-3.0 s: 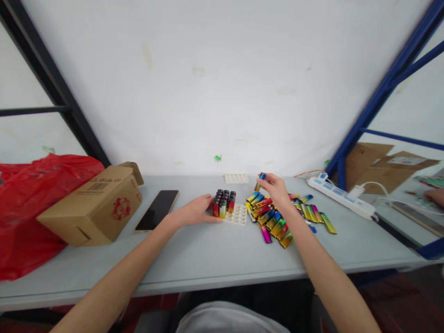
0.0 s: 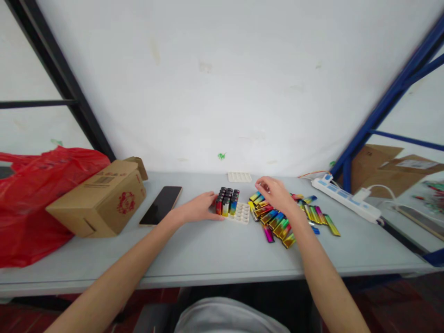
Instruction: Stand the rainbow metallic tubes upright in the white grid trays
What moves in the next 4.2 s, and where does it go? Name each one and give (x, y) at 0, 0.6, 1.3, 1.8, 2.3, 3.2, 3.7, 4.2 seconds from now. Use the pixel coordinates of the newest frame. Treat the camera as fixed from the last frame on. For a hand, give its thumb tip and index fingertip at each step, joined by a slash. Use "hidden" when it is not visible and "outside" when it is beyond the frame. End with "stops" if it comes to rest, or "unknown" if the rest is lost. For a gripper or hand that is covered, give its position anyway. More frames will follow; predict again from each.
red and gold metallic tube: hidden (266, 206) (260, 192) (254, 185) (257, 190) (252, 193) (242, 202) (222, 230)
right hand: (256, 186)/(256, 188) (261, 212)/(260, 209) (255, 185)/(253, 192) (249, 182)/(252, 190) (254, 176)/(258, 194) (249, 180)/(250, 198) (238, 195)/(240, 199) (233, 206)/(236, 207)

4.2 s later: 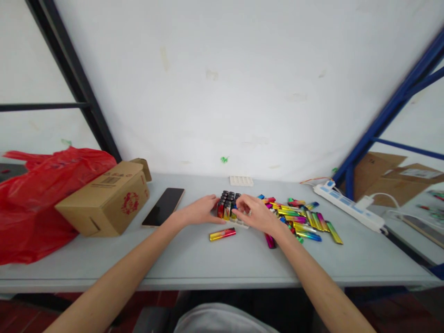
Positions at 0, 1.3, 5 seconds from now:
red and gold metallic tube: (223, 234) (239, 213) (227, 208)
right hand: (235, 210)/(238, 211) (237, 215)/(235, 210) (249, 181)/(245, 199)

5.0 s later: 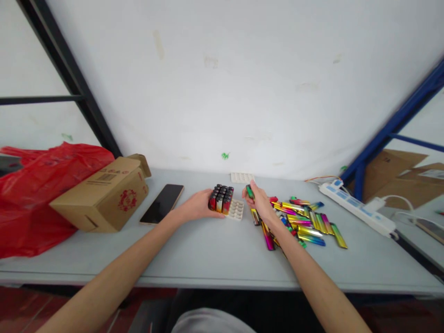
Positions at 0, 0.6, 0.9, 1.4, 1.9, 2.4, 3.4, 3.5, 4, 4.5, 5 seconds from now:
green and gold metallic tube: (250, 192) (238, 194) (238, 195) stops
silver and gold metallic tube: hidden hidden hidden hidden (256, 205) (252, 197) (248, 190) (250, 193) (253, 194) (253, 193) (252, 190)
right hand: (250, 180)/(245, 198) (240, 192)/(240, 190) (238, 195)/(238, 190) (238, 199)/(235, 193) (250, 211)/(250, 200) (251, 199)/(245, 192) (248, 190)/(246, 184) (248, 189)/(248, 186) (246, 191)/(257, 202) (245, 190)/(255, 201) (246, 188)/(250, 197)

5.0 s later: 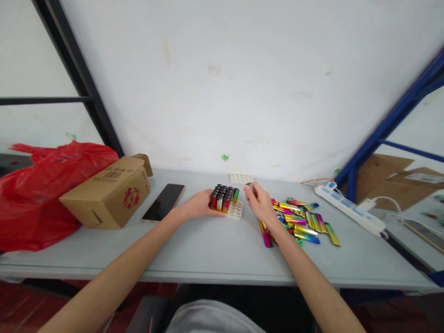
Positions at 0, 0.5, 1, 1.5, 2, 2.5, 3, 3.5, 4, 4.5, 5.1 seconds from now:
silver and gold metallic tube: (250, 190) (239, 202) (236, 200) (234, 197) (234, 197) (234, 197) (234, 197) (234, 197) (234, 197) hidden hidden
red and gold metallic tube: hidden hidden hidden hidden (266, 195) (268, 188) (259, 192) (260, 192) (257, 192) (241, 200) (235, 198)
right hand: (245, 188)/(249, 197) (237, 194)/(245, 205) (235, 197)/(240, 202) (264, 194)/(264, 192) (265, 195)/(266, 196) (267, 177)/(264, 185) (249, 186)/(257, 199) (251, 187)/(258, 199) (249, 187)/(252, 196) (238, 196)/(243, 205) (232, 201)/(239, 202)

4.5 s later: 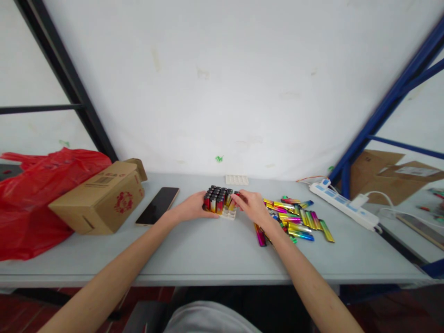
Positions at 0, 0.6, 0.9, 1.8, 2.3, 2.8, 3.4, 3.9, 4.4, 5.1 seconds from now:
blue and gold metallic tube: hidden hidden hidden (253, 184) (252, 189) (251, 193) (243, 198) (229, 205) stops
right hand: (231, 196)/(238, 206) (226, 202)/(234, 203) (251, 189)/(250, 193) (252, 181)/(254, 182) (244, 184)/(248, 195) (242, 188)/(249, 200) (237, 192)/(240, 198) (227, 204)/(230, 205) (227, 207)/(235, 209) (259, 210)/(261, 207)

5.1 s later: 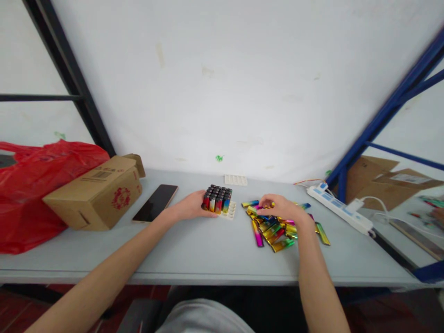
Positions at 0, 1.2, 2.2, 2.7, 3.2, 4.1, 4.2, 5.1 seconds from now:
blue and gold metallic tube: (266, 206) (251, 190) (254, 191) (235, 204) (225, 205) stops
silver and gold metallic tube: hidden hidden hidden hidden hidden (265, 206) (262, 207) (252, 196)
right hand: (258, 210)/(260, 208) (244, 186)/(247, 196) (246, 187)/(249, 197) (229, 201)/(239, 211) (222, 209)/(231, 213) (261, 212)/(257, 208) (258, 213)/(255, 210) (249, 184)/(246, 191)

